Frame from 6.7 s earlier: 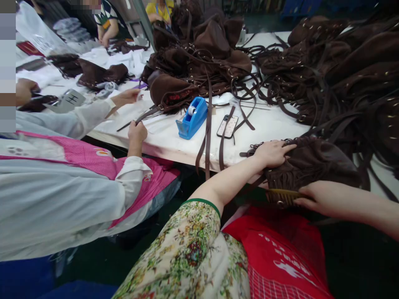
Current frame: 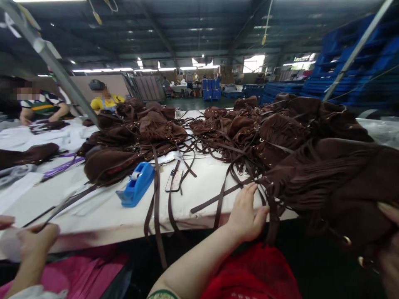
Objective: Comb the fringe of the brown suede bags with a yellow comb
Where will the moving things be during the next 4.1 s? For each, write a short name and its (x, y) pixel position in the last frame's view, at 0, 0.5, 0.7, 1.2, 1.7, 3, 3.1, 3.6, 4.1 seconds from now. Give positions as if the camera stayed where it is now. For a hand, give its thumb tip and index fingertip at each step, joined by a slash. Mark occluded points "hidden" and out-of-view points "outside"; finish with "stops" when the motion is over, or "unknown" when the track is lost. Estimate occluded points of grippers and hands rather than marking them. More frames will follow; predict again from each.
yellow wide-tooth comb: hidden (261, 214) (265, 218) (257, 203) (257, 200) (253, 219) (249, 226) (245, 266) (247, 200)
brown suede fringed bag: hidden (240, 204) (238, 207) (233, 205) (232, 205) (240, 200) (239, 201) (230, 198) (233, 197)
left hand: (267, 209)/(257, 186) (228, 211)/(226, 195) (229, 210)/(231, 203) (261, 259)/(262, 248) (235, 215)/(247, 241) (238, 198)/(253, 215) (246, 203)/(251, 215) (242, 192)/(244, 203) (232, 194)/(248, 201)

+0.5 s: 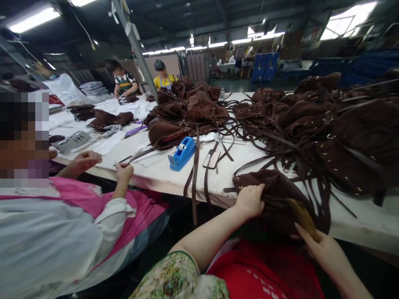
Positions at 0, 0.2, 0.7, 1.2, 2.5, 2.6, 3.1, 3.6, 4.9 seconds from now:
yellow wide-tooth comb: (304, 219) (309, 225) (303, 206) (305, 203) (289, 220) (282, 225) (271, 256) (287, 198) (289, 256)
brown suede fringed bag: (278, 199) (276, 202) (270, 198) (269, 198) (279, 196) (280, 196) (267, 190) (271, 190) (268, 189)
left hand: (262, 201)/(263, 185) (265, 200)/(268, 195) (294, 259)/(298, 251) (271, 208)/(279, 236) (278, 193)/(293, 216) (288, 201)/(292, 215) (284, 188)/(283, 200) (271, 187)/(291, 200) (289, 199)/(283, 206)
right hand: (293, 228)/(295, 239) (298, 231)/(305, 247) (285, 214)/(294, 213) (287, 215)/(286, 211) (290, 227)/(293, 232) (284, 233)/(281, 235) (275, 259)/(281, 272) (294, 208)/(298, 213) (288, 257)/(293, 266)

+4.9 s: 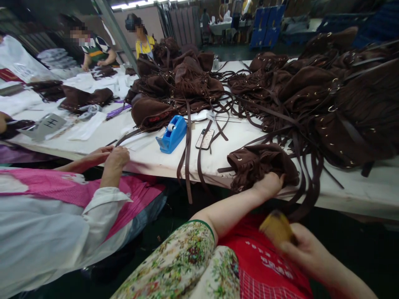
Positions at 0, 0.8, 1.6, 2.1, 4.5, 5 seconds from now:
yellow wide-tooth comb: (279, 230) (267, 177) (260, 179) (265, 170) (269, 168) (264, 181)
left hand: (282, 176)/(276, 183) (239, 190)/(243, 191) (241, 200)/(249, 197) (241, 179)/(248, 197) (269, 174)/(271, 172) (271, 164)/(268, 165)
right hand: (279, 232)/(282, 238) (268, 187)/(265, 184) (257, 191)/(249, 189) (260, 184)/(252, 182) (278, 175)/(280, 182) (259, 186)/(260, 191)

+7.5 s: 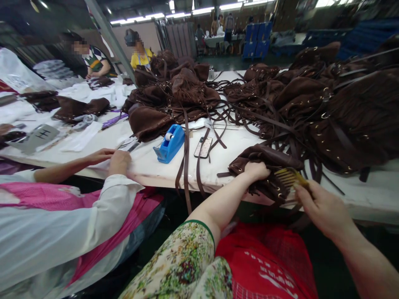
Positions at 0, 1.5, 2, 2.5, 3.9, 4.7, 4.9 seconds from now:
yellow wide-tooth comb: (294, 179) (276, 196) (266, 183) (284, 186) (290, 172) (299, 172) (305, 169)
brown suede fringed bag: hidden (267, 168) (267, 167) (266, 167) hidden (269, 173) (274, 178)
right hand: (290, 189)/(292, 194) (274, 200)/(277, 205) (265, 190)/(274, 197) (280, 193)/(286, 197) (287, 180)/(287, 184) (299, 181)/(300, 187) (306, 174)/(308, 179)

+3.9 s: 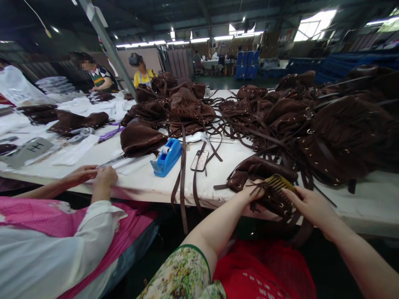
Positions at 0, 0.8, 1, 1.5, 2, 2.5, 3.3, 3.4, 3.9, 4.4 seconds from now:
yellow wide-tooth comb: (284, 185) (293, 185) (298, 182) (289, 206) (303, 237) (295, 194) (289, 227) (278, 220) (293, 225) (290, 211)
brown suede fringed bag: hidden (265, 186) (269, 192) (270, 192) (272, 190) (270, 191) (270, 189) (271, 190) (272, 192) hidden
right hand: (282, 193)/(283, 198) (293, 194)/(295, 201) (299, 187)/(302, 192) (285, 210)/(297, 215) (302, 243)/(316, 250) (289, 198)/(300, 199) (283, 232)/(287, 237) (275, 226)/(278, 230) (288, 231)/(296, 238) (284, 215)/(296, 219)

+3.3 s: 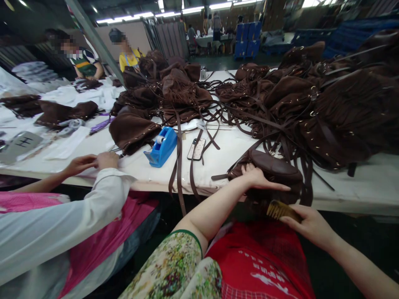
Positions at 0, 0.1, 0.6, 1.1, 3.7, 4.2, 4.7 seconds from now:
yellow wide-tooth comb: (286, 213) (274, 206) (289, 211) (287, 196) (270, 135) (294, 194) (295, 194)
brown suede fringed bag: (268, 176) (269, 177) (270, 179) hidden (258, 177) (259, 174) (257, 173)
left hand: (284, 190)/(258, 165) (281, 192)/(257, 169) (275, 185)/(267, 168) unknown
right hand: (279, 218)/(283, 221) (271, 212)/(274, 215) (284, 218)/(292, 222) (281, 201)/(293, 204) (253, 142)/(261, 134) (283, 199)/(284, 189) (280, 200)/(279, 188)

